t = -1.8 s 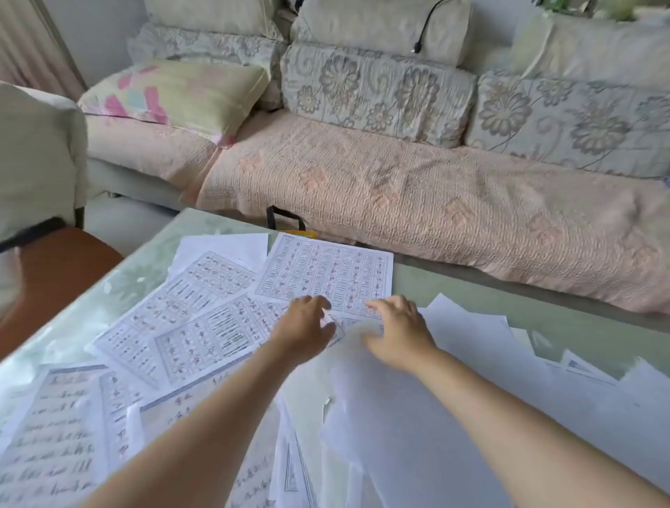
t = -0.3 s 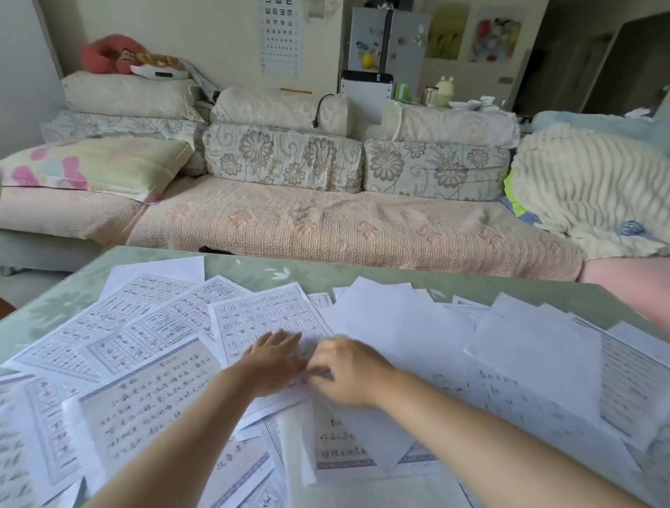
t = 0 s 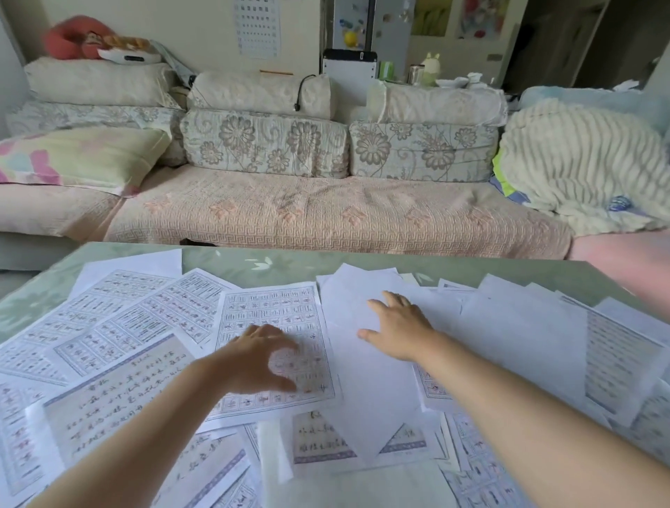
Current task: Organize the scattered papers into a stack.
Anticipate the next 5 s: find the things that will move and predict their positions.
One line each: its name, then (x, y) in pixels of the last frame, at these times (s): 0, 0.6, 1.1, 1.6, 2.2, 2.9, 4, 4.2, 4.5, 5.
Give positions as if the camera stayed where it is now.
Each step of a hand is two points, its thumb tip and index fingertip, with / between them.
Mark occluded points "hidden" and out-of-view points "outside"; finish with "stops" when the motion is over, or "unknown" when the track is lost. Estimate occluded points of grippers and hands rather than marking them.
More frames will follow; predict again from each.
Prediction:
printed character grid sheet: (272, 346) (268, 344) (271, 357) (231, 397) hidden hidden hidden hidden hidden hidden
blank white sheet: (377, 319) (368, 315) (347, 316) (274, 357) (266, 357) (287, 346) (517, 456) (552, 482) (545, 490) (561, 457)
left hand: (298, 390)/(300, 341) (332, 341)/(320, 303) (293, 335)/(309, 331) (197, 364)/(219, 326) (231, 383)/(232, 346) (209, 345)/(208, 324) (466, 453)/(451, 413) (497, 461)/(480, 425) (520, 469)/(496, 425) (396, 440)/(367, 380)
right hand: (360, 329)/(370, 301) (374, 307)/(391, 307) (307, 363)/(324, 314) (289, 345)/(279, 327) (276, 336)/(299, 328) (342, 347)/(344, 337) (609, 453)/(596, 423) (650, 491)/(640, 476) (579, 470)/(552, 441) (407, 447)/(399, 398)

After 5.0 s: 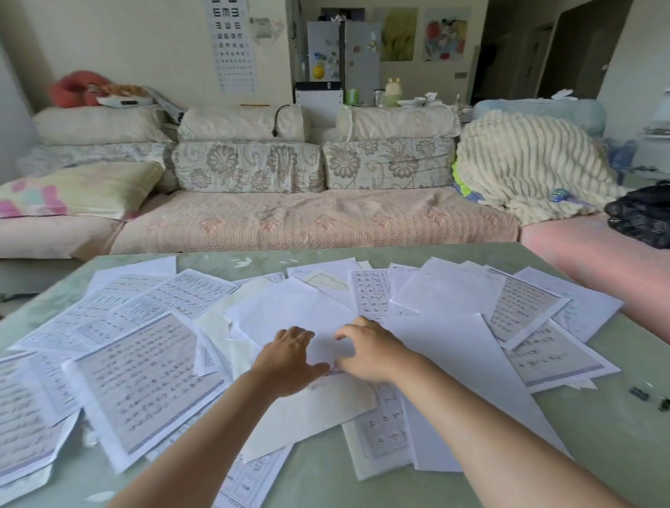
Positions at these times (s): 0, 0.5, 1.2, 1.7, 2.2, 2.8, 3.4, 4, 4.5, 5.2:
blank white sheet: (293, 314) (274, 319) (242, 332) (207, 342) (196, 332) (262, 358) (259, 331) (294, 354) (326, 335) (301, 341)
poem sheet with purple border: (280, 370) (280, 370) (280, 370) (274, 369) (268, 369) hidden hidden hidden (269, 373) (291, 411)
left hand: (330, 361)/(314, 327) (286, 359)/(280, 339) (194, 353)/(184, 335) (227, 405)/(233, 354) (221, 345)/(212, 363) (267, 366)/(274, 355) (231, 338)/(200, 304) (242, 334)/(249, 312) (270, 311)/(253, 300) (237, 329)/(240, 321)
right hand: (334, 361)/(335, 335) (312, 357)/(302, 335) (282, 364)/(295, 311) (268, 373)/(283, 331) (293, 361)/(296, 363) (298, 324)/(307, 318) (293, 323)/(294, 313) (325, 332)/(327, 319) (365, 319)/(371, 313) (337, 322)/(341, 313)

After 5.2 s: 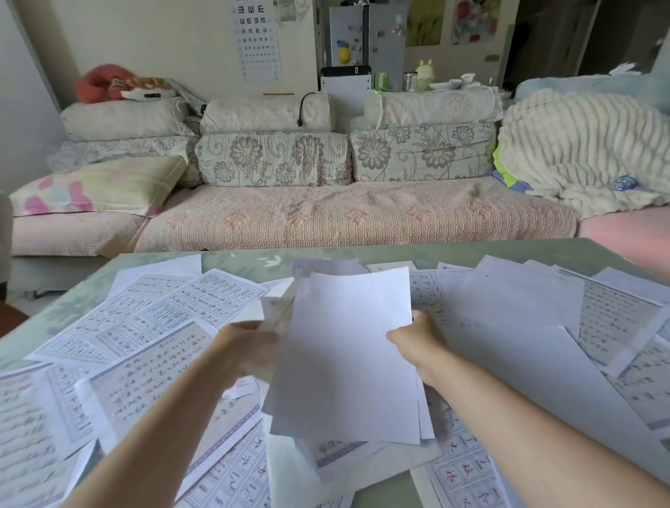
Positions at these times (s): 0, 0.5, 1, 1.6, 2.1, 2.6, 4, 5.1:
blank white sheet: (345, 356) (318, 405) (260, 415) (276, 439) (219, 451) (173, 421) (296, 366) (300, 390)
left hand: (273, 343)/(276, 332) (270, 388)/(266, 372) (208, 398)/(218, 395) (212, 389)/(213, 376) (167, 384)/(169, 365) (107, 351)/(102, 340) (263, 353)/(234, 337) (258, 358)/(255, 354)
right hand: (391, 336)/(393, 324) (357, 359)/(363, 361) (317, 362)/(313, 353) (306, 361)/(307, 361) (294, 374)/(295, 334) (301, 376)/(312, 343) (307, 326)/(319, 319) (347, 343)/(348, 335)

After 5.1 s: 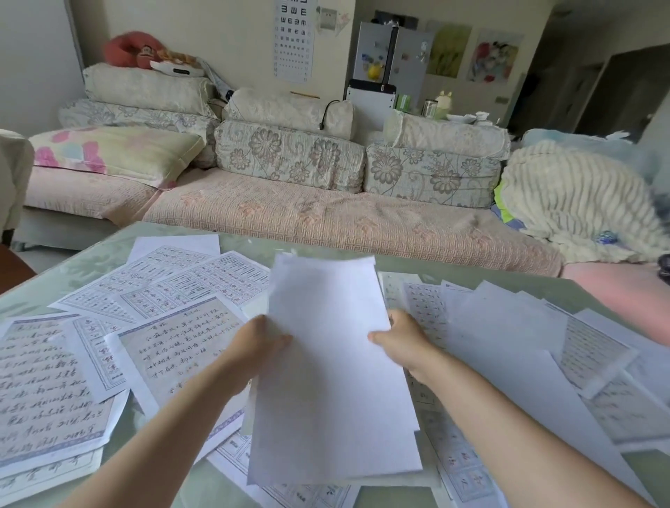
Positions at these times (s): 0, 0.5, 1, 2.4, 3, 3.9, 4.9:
blank white sheet: (333, 369) (328, 419) (343, 359) (401, 306) (540, 436) (513, 401) (513, 401)
off-white thin sheet: hidden (283, 314) (283, 314) (283, 314) (283, 314) (294, 316) (296, 326)
left hand: (289, 337)/(284, 333) (300, 376)/(275, 355) (305, 336)/(267, 315) (355, 296)/(351, 276) (480, 394)/(464, 382) (372, 356)/(358, 323) (317, 379)/(313, 349)
right hand: (369, 337)/(370, 330) (371, 371)/(379, 365) (391, 331)/(389, 319) (458, 312)/(454, 296) (596, 410)/(587, 399) (407, 362)/(397, 337) (333, 382)/(324, 343)

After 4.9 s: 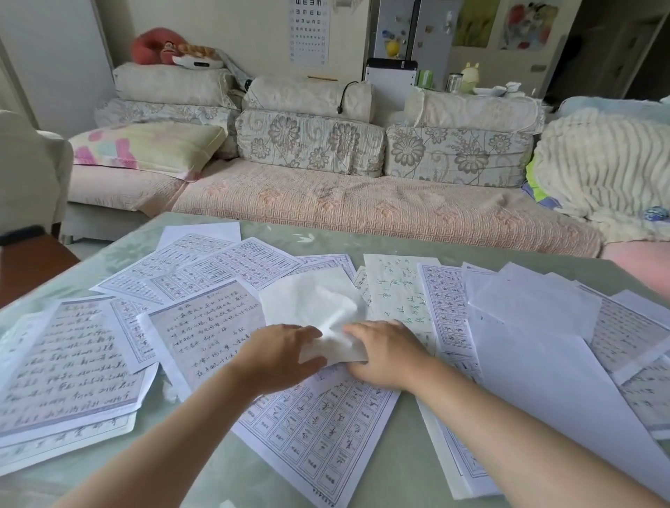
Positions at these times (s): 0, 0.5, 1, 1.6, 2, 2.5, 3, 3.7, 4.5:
off-white thin sheet: (314, 309) (302, 310) (295, 337) (286, 332) (271, 336) (231, 329) (180, 334) (250, 338) (253, 311)
handwritten sheet with purple border: (209, 335) (209, 335) (209, 335) (220, 350) (198, 344) (185, 359) hidden hidden hidden
left hand: (328, 356)/(325, 328) (273, 332)/(284, 329) (228, 335)/(228, 319) (190, 334)/(169, 322) (170, 296)/(180, 293) (168, 325)/(170, 302) (114, 311)/(123, 277) (155, 315)/(151, 296) (175, 279)/(150, 278)
right hand: (345, 360)/(336, 323) (328, 303)/(334, 302) (344, 353)/(338, 343) (337, 341)/(335, 334) (333, 333)/(318, 325) (279, 327)/(273, 321) (237, 319)/(250, 293) (280, 315)/(277, 306) (285, 293)/(282, 287)

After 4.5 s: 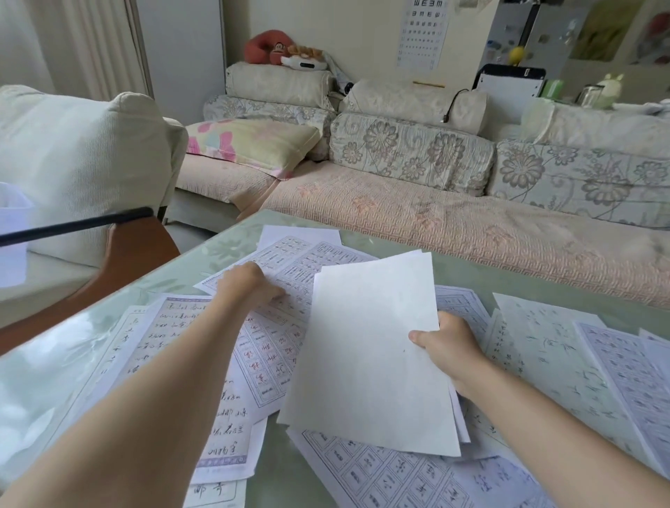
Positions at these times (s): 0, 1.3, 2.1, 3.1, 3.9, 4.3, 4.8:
off-white thin sheet: (372, 351) (285, 362) (351, 284) (635, 360) outside outside outside
printed character grid sheet: (309, 272) (296, 292) hidden hidden hidden hidden hidden
cream calligraphy sheet: (513, 388) (513, 388) (513, 388) (513, 388) (513, 388) (513, 388) (545, 423)
left hand: (281, 291)/(254, 284) (188, 372)/(214, 336) (276, 264)/(282, 261) (537, 328)/(535, 308) outside outside (565, 463)/(500, 374)
right hand: (412, 335)/(409, 327) (349, 350)/(364, 337) (397, 296)/(406, 271) outside outside outside (559, 422)/(585, 370)

